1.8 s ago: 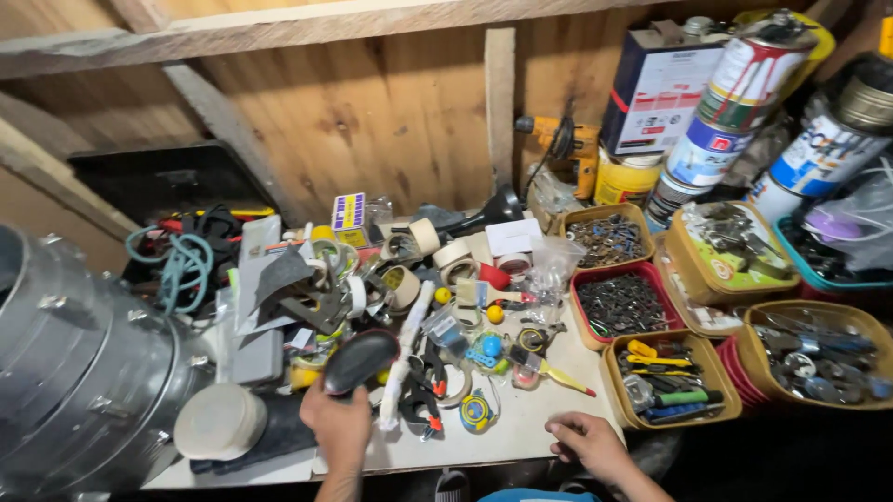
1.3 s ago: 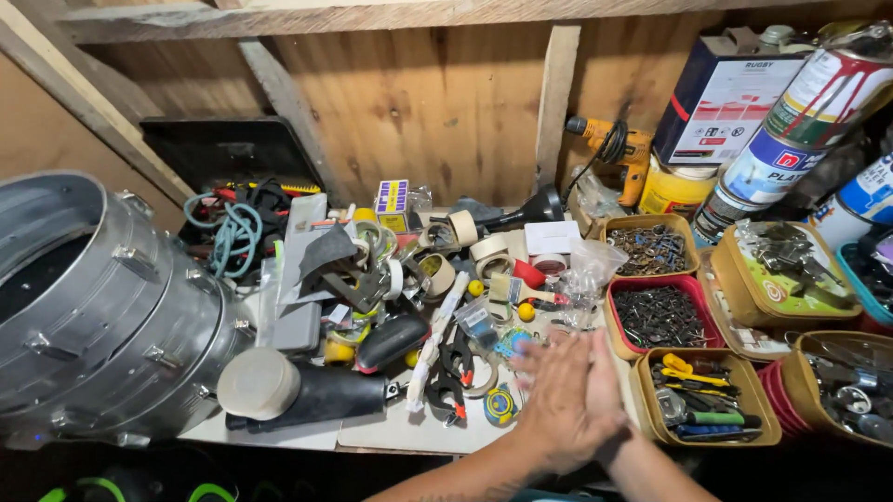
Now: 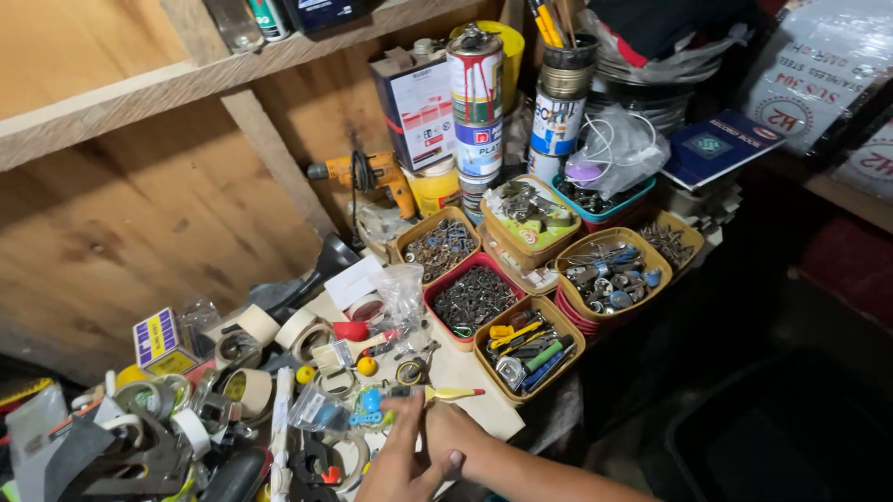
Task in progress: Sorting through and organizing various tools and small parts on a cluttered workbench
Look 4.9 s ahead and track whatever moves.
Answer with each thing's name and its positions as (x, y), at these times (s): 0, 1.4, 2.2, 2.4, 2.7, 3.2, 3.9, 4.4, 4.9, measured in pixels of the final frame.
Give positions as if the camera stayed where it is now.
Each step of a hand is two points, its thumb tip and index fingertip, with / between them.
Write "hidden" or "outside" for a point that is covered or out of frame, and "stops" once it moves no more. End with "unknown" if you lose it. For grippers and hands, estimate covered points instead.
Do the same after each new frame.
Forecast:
left hand: (457, 458)/(418, 391) (308, 370)/(350, 322) (289, 381)/(361, 346) (287, 375)/(354, 337) (287, 382)/(349, 344) (281, 384)/(297, 337) (297, 369)/(272, 334) (337, 371)/(325, 338) (458, 412)/(424, 363)
right hand: (418, 437)/(405, 398) (389, 461)/(357, 419) (391, 434)/(366, 383) (373, 447)/(347, 417) (391, 463)/(359, 418) (384, 482)/(354, 429) (375, 420)/(350, 400) (386, 413)/(357, 387) (430, 334)/(413, 317)

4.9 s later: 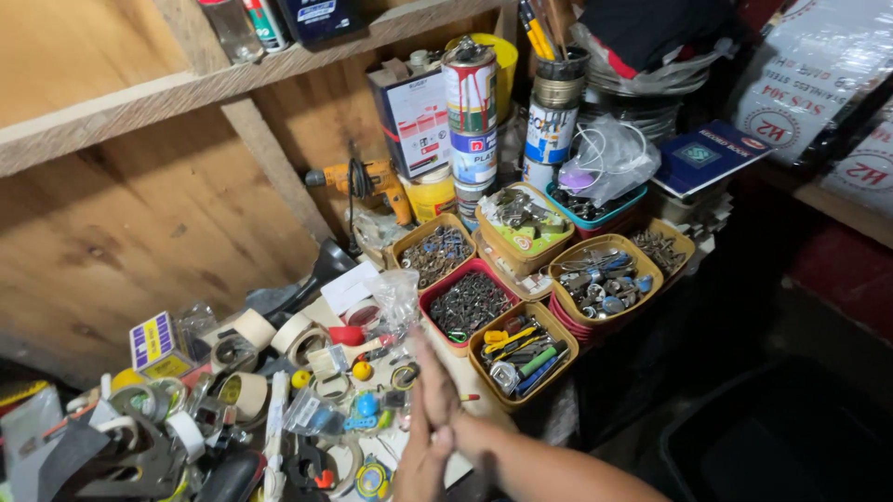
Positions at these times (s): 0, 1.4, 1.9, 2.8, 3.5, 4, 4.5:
dark grey staple gun: (139, 457) (139, 457) (139, 457) (139, 457) (153, 446) (152, 460) (303, 433)
long white wrapped packet: (276, 435) (276, 435) (276, 435) (290, 429) (282, 405) stops
left hand: (449, 425)/(417, 375) (365, 426)/(398, 420) (388, 482)/(373, 471) (342, 454)/(328, 442) (150, 455)/(102, 486) (135, 446)/(127, 464) (302, 436)/(301, 433)
right hand: (424, 346)/(408, 328) (443, 393)/(434, 404) (501, 392)/(505, 356) (504, 394)/(508, 354) (508, 395)/(509, 353) (504, 393)/(514, 347) (424, 400)/(419, 393)

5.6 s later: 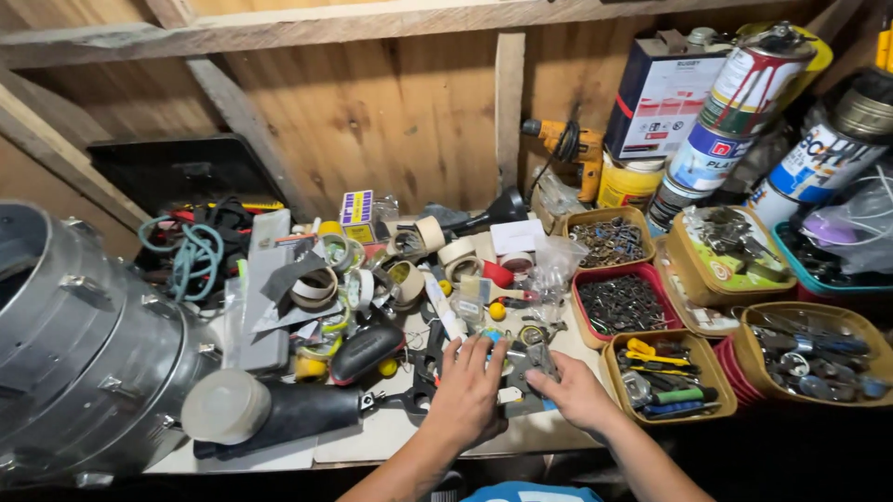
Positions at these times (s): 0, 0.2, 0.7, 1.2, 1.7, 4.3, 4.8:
dark grey staple gun: (519, 379) (522, 381) (523, 369) (530, 326) (535, 328) outside outside
left hand: (498, 419)/(503, 340) (502, 423)/(500, 345) (514, 404)/(516, 393) (533, 348)/(521, 337) (520, 343)/(527, 319) (485, 25)/outside (385, 191)/(383, 187)
right hand: (527, 373)/(523, 361) (529, 372)/(525, 364) (530, 367)/(527, 354) (546, 337)/(545, 317) (541, 341)/(542, 324) unknown

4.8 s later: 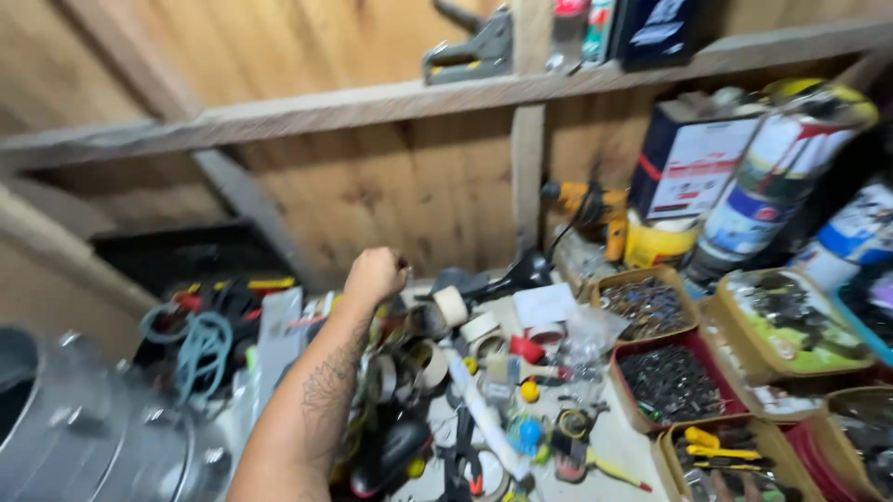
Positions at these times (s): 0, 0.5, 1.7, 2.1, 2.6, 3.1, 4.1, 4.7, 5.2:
chrome staple gun: hidden hidden (563, 451) (589, 475) (598, 474) (591, 457) (585, 481) (585, 486) (599, 459)
left hand: (406, 271)/(403, 266) (425, 391)/(415, 379) (495, 423)/(494, 404) (526, 453)/(552, 399) (551, 471)/(560, 410) outside/(586, 480) outside/(566, 449) outside/(575, 472) (578, 498)/(583, 458)

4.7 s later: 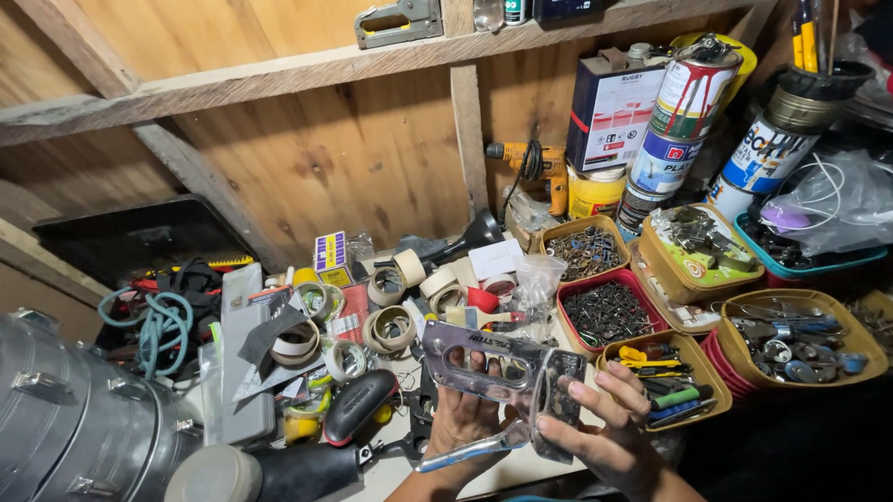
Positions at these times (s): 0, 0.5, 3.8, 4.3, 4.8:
chrome staple gun: (508, 379) (527, 365) (299, 25) (302, 22) (314, 20)
left hand: (526, 421)/(502, 372) (506, 394)/(508, 359) (331, 76)/(313, 42) (359, 89)/(336, 45) (358, 85)/(335, 43)
right hand: (546, 431)/(539, 427) (572, 359)/(563, 360) unknown

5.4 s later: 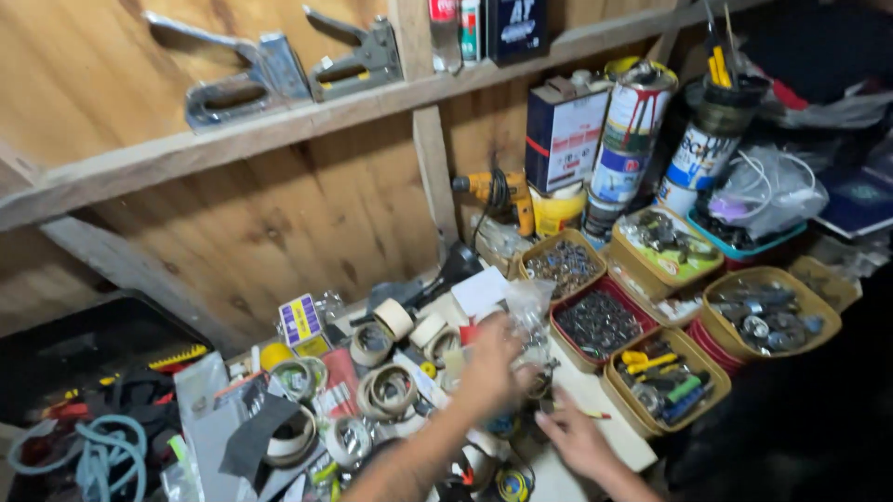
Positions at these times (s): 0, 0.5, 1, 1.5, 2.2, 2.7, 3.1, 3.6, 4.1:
long white wrapped packet: (421, 379) (421, 379) (461, 412) (512, 422) (583, 418) (537, 380) (495, 419) (506, 452) (612, 427)
left hand: (538, 368)/(527, 328) (534, 501)/(545, 450) (483, 424)/(450, 427) (515, 454)/(500, 435) (560, 482)/(546, 441) (497, 458)/(488, 440) (438, 447)/(427, 415) (456, 441)/(425, 400) (537, 463)/(526, 431)
right hand: (541, 418)/(541, 425) (580, 377)/(529, 404) (595, 451)/(583, 457) (619, 436)/(607, 442) (560, 399)/(542, 379) (540, 350)/(541, 357) (558, 374)/(547, 375) (561, 476)/(542, 445) (640, 486)/(639, 473)

